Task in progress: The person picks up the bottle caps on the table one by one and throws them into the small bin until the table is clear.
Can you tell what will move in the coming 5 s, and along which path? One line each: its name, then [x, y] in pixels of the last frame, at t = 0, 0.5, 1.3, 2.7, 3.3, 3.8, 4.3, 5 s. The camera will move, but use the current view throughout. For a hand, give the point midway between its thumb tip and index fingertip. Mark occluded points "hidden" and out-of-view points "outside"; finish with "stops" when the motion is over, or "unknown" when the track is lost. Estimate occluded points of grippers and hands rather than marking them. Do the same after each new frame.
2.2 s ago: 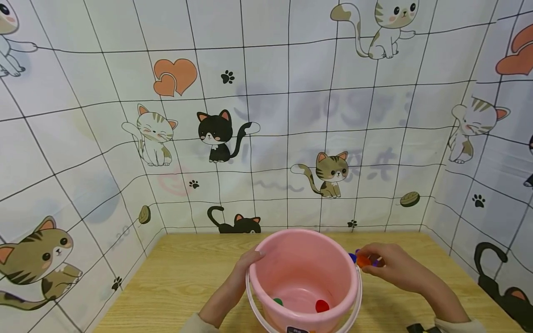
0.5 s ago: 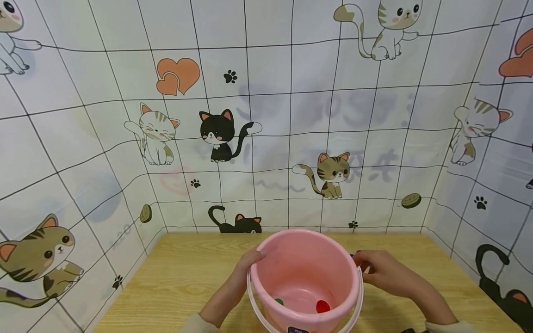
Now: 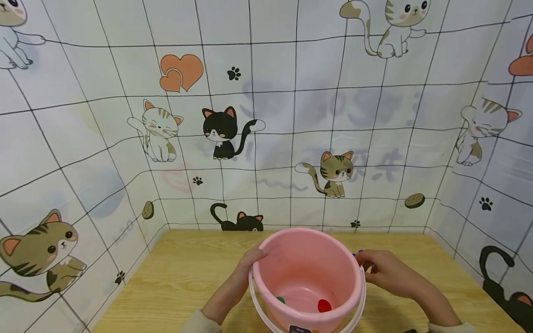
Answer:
orange bottle cap: hidden hidden hidden hidden [352, 249] [350, 235] [327, 238] [309, 230]

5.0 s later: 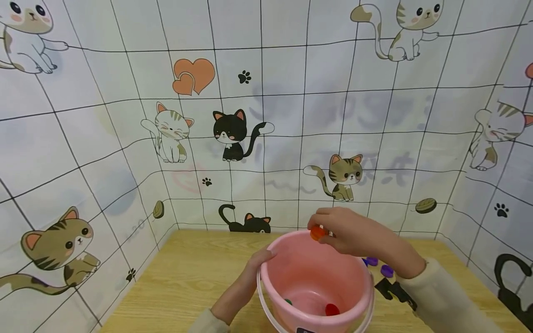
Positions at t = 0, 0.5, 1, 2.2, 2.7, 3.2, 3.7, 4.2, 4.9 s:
orange bottle cap: [317, 232] [310, 233] [306, 235] hidden hidden hidden hidden hidden hidden
right hand: [318, 238] [311, 237] [307, 239] [347, 233] [372, 260] [375, 268] [378, 269] [384, 269] [385, 276]

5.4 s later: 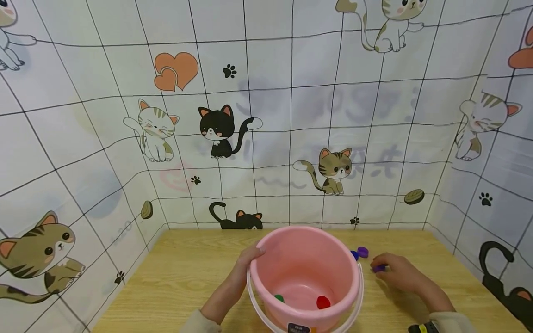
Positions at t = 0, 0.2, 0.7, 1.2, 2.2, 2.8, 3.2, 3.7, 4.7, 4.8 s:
purple bottle cap: [379, 268] [379, 268] [381, 269] [382, 271] [378, 271] [376, 269] [375, 267] [374, 263] [370, 258] [370, 257]
right hand: [377, 271] [378, 271] [379, 271] [382, 274] [377, 272] [375, 270] [373, 268] [371, 266] [366, 262] [366, 261]

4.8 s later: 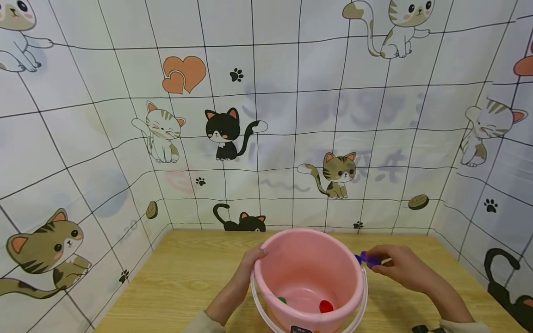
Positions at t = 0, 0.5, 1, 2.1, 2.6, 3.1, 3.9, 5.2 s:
purple bottle cap: [374, 261] [373, 258] [372, 253] [352, 243] [327, 231] [313, 225] [305, 222] [307, 233]
right hand: [370, 265] [369, 261] [369, 256] [350, 246] [325, 236] [312, 231] [303, 228] [308, 237]

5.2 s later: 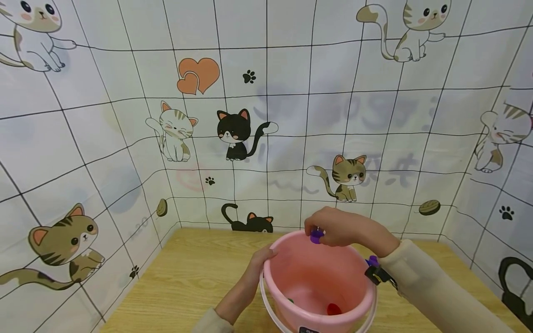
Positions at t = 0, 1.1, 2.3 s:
purple bottle cap: [316, 235] [313, 235] [320, 315]
right hand: [318, 239] [314, 239] [378, 236]

